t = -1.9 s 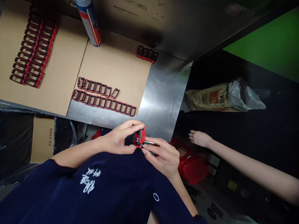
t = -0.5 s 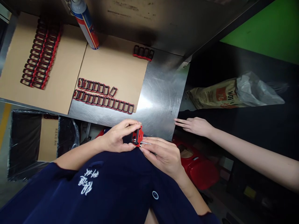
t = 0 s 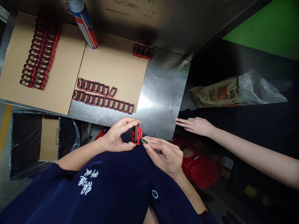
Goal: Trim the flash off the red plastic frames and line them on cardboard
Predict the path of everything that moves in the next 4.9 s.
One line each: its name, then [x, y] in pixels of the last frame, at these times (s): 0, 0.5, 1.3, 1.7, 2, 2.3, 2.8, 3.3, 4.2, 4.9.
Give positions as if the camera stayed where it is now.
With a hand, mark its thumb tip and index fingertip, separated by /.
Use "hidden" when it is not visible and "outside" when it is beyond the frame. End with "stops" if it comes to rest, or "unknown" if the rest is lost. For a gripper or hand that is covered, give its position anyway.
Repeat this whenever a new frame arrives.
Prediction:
yellow-handled nippers: [146, 142] [145, 133] [158, 136] [162, 136] [162, 137] [162, 137] [157, 135] [159, 143] [154, 147] [152, 146]
red and black plastic frame: [136, 134] [127, 97] hidden hidden hidden hidden hidden [119, 92] stops
red and black plastic frame: [146, 52] [146, 52] [146, 52] [146, 52] [147, 45] [148, 57] [149, 85] [150, 135] [146, 138] [144, 138]
red and black plastic frame: [151, 54] [151, 54] [151, 54] [151, 54] [153, 47] [150, 72] [143, 87] stops
left hand: [135, 141]/[141, 121] [126, 103]/[132, 95] [152, 57]/[147, 46] [144, 55]/[143, 43] [153, 55]/[153, 49] [149, 75]/[147, 75] [138, 89]/[141, 78] [145, 145]/[164, 126] [143, 146]/[156, 125] [142, 146]/[154, 126]
right hand: [147, 144]/[147, 146] [148, 136]/[150, 135] [161, 139]/[160, 139] [164, 139]/[164, 140] [164, 141]/[162, 142] [164, 141]/[162, 141] [159, 139]/[157, 139] [157, 147]/[157, 147] [151, 150]/[152, 151] [148, 150]/[148, 152]

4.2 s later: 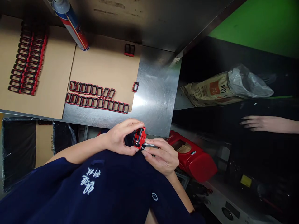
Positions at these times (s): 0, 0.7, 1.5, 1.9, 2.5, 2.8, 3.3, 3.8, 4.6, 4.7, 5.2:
yellow-handled nippers: [148, 146] [146, 145] [143, 147] [143, 146] [149, 139] [152, 139] [155, 139] [135, 141] [152, 144] [150, 146] [148, 148]
red and black plastic frame: [139, 138] [137, 137] [135, 138] [136, 138] [121, 93] [120, 93] [119, 93] stops
red and black plastic frame: [135, 87] [135, 87] [135, 87] [135, 87] [135, 87] [135, 87] [139, 91] [141, 133] [139, 137] stops
left hand: [137, 146]/[148, 124] [136, 146]/[145, 125] [136, 148]/[142, 126] [136, 147]/[140, 124] [125, 100]/[127, 89] [121, 97]/[125, 89] [136, 97]/[142, 83] [146, 124]/[138, 130] [134, 147]/[146, 125] stops
right hand: [145, 149]/[146, 150] [142, 150]/[142, 151] [140, 151]/[139, 152] [142, 149]/[142, 151] [150, 142]/[152, 143] [152, 143]/[153, 144] [155, 143]/[157, 143] [137, 144]/[138, 144] [153, 149]/[155, 149] [148, 151]/[150, 152] [145, 153]/[146, 153]

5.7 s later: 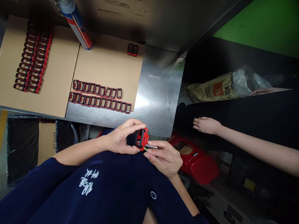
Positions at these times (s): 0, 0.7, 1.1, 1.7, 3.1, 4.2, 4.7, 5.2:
yellow-handled nippers: [149, 147] [147, 148] [153, 145] [153, 137] [156, 138] [163, 125] [160, 150] [159, 149]
red and black plastic frame: [142, 139] [141, 137] [142, 137] [124, 93] stops
red and black plastic frame: [130, 49] [130, 49] [130, 49] [130, 49] hidden [145, 118] [158, 143] [156, 140]
red and black plastic frame: [135, 50] [135, 50] [135, 50] [135, 50] [145, 120] [151, 122] stops
left hand: [139, 147]/[150, 126] [139, 148]/[148, 125] [140, 148]/[147, 125] [125, 99]/[127, 93] [140, 122]/[144, 120] [145, 122]/[149, 111] [151, 152]/[166, 130] [151, 151]/[161, 125]
right hand: [146, 152]/[147, 152] [146, 151]/[146, 152] [150, 148]/[152, 149] [155, 141]/[155, 140] [159, 141]/[158, 141] [168, 126]/[164, 127] [157, 153]/[160, 154] [155, 152]/[159, 154]

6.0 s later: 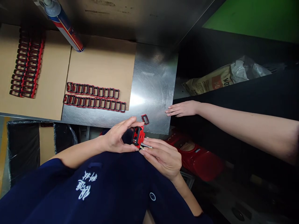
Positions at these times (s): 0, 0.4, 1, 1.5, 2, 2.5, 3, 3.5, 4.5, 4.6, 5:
yellow-handled nippers: [146, 146] [145, 145] [147, 137] [158, 134] [150, 136] [145, 142] [145, 145] [144, 144] [143, 145] [144, 144] [147, 141]
red and black plastic frame: [138, 136] [139, 135] [125, 94] [121, 95] stops
red and black plastic frame: [145, 119] [145, 119] [145, 119] [146, 121] [136, 123] [136, 135] stops
left hand: [138, 150]/[137, 117] [138, 151]/[136, 115] [125, 98]/[129, 90] [149, 126]/[149, 115] [140, 128]/[140, 121] [135, 144]/[142, 120] [136, 146]/[141, 121] [136, 148]/[139, 120] [136, 149]/[136, 117] stops
right hand: [143, 150]/[143, 152] [143, 149]/[145, 150] [148, 141]/[150, 143] [158, 139]/[160, 140] [149, 140]/[150, 141] [143, 146]/[145, 147] [141, 149]/[143, 150] [141, 148]/[143, 149] [140, 147]/[143, 148] [141, 146]/[145, 148] [145, 144]/[151, 143]

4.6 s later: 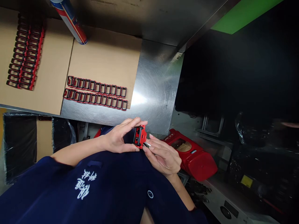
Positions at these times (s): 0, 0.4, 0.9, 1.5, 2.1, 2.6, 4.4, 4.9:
yellow-handled nippers: [147, 145] [150, 141] [146, 135] [142, 127] [139, 128] [133, 122] [140, 116] [140, 116]
red and black plastic frame: [140, 136] [140, 135] [132, 92] hidden hidden [129, 94] stops
left hand: [139, 151]/[141, 118] [138, 150]/[139, 117] [131, 98]/[136, 93] [130, 96]/[133, 94] [128, 96]/[131, 94] [112, 114]/[116, 112] unknown
right hand: [143, 147]/[148, 149] [148, 145]/[154, 144] [147, 137]/[148, 132] [139, 130]/[141, 125] [134, 129]/[137, 125] [129, 122]/[133, 123] [150, 106]/[155, 108] [150, 107]/[157, 109]

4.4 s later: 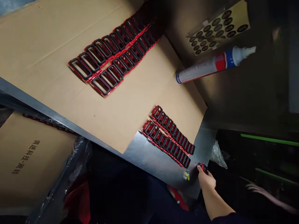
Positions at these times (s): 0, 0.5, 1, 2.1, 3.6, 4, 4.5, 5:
red and black plastic frame: [203, 168] [200, 170] [185, 209] [143, 189] [178, 217] [174, 219] [174, 211] [173, 208]
red and black plastic frame: hidden hidden hidden hidden [161, 205] [160, 216] [161, 207] [156, 204]
right hand: [196, 165]/[199, 169] [197, 167]/[200, 169] [180, 206]/[188, 193] [138, 192]/[138, 180] outside/[178, 201] outside/[177, 206] [166, 217]/[176, 199] [178, 216]/[169, 209]

